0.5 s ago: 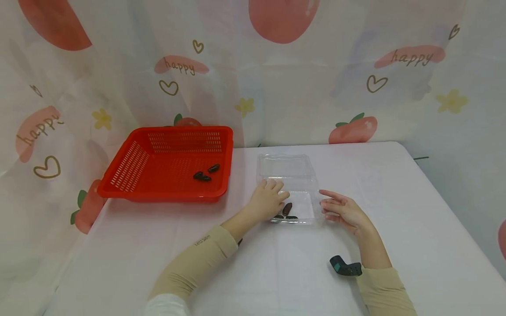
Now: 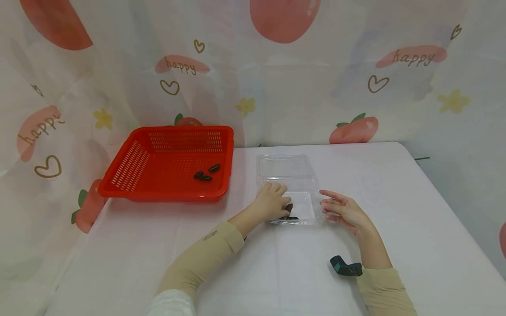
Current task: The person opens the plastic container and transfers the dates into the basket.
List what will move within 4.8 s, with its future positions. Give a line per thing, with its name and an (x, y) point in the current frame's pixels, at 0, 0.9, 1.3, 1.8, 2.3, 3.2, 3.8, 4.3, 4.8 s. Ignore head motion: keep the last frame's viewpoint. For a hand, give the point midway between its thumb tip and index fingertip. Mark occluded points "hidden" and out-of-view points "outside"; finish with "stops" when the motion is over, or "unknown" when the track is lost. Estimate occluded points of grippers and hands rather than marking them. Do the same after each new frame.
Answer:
dark brown date: (289, 209) (288, 205) (287, 204) (290, 199) (287, 184) (231, 149) (201, 160) (200, 173) (198, 188)
left hand: (297, 207) (298, 205) (296, 204) (297, 198) (293, 183) (237, 151) (208, 161) (208, 171) (210, 168)

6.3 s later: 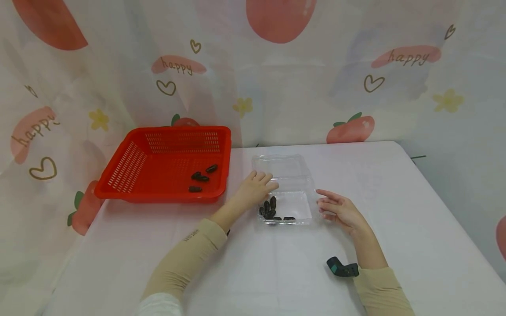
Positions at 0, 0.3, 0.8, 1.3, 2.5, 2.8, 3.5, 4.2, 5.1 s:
dark brown date: (273, 202) (273, 202) (274, 204) (277, 204) (270, 171) (256, 161) (221, 156) (206, 169) (202, 183)
left hand: (281, 191) (283, 194) (286, 196) (285, 199) (277, 169) (262, 160) (230, 156) (215, 168) (216, 171)

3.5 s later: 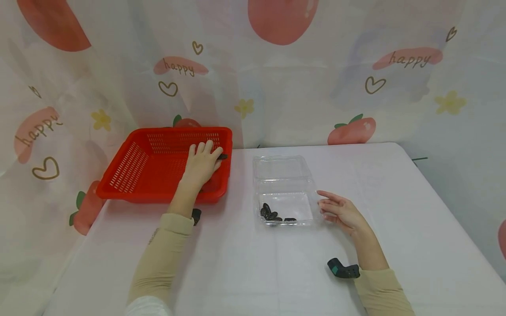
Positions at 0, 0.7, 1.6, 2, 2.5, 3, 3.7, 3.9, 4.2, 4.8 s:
dark brown date: (222, 157) (208, 170) (203, 184) stops
left hand: (231, 157) (216, 169) (217, 171) (230, 158) (267, 179) (289, 201) (298, 214) (299, 215) (300, 216) (303, 217)

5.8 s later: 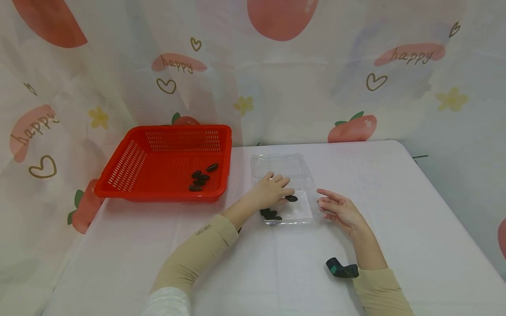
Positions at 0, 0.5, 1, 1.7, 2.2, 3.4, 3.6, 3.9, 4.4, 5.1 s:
dark brown date: (291, 198) (273, 170) (238, 154) (208, 163) (209, 174) (215, 179) stops
left hand: (297, 197) (278, 170) (245, 156) (216, 163) (216, 166) (272, 179) (278, 188) (281, 196) (281, 201) (281, 204)

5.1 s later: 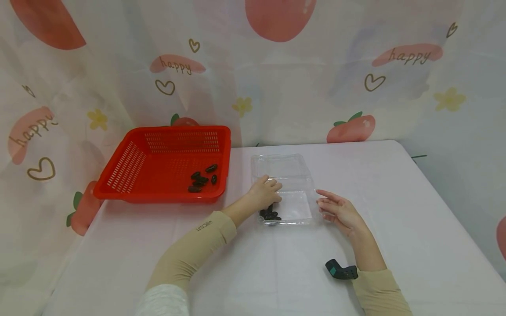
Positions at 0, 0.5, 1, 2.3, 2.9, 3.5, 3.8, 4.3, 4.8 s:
dark brown date: (270, 209) (273, 206) (277, 200) (228, 154) (196, 162) (184, 170) (182, 176) stops
left hand: (280, 205) (281, 205) (285, 199) (236, 155) (205, 163) (193, 170) (193, 169) (208, 158) (248, 167)

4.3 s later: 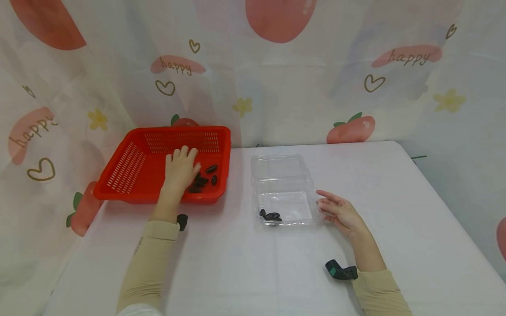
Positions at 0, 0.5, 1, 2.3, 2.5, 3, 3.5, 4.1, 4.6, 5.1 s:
dark brown date: (273, 216) (273, 216) (273, 216) (273, 214) (272, 214) (275, 210) (278, 202) (280, 183) (268, 165) (238, 153)
left hand: (208, 158) (248, 167) (275, 192) (284, 207) (283, 208) (279, 205) (286, 199) (285, 181) (272, 165) (242, 154)

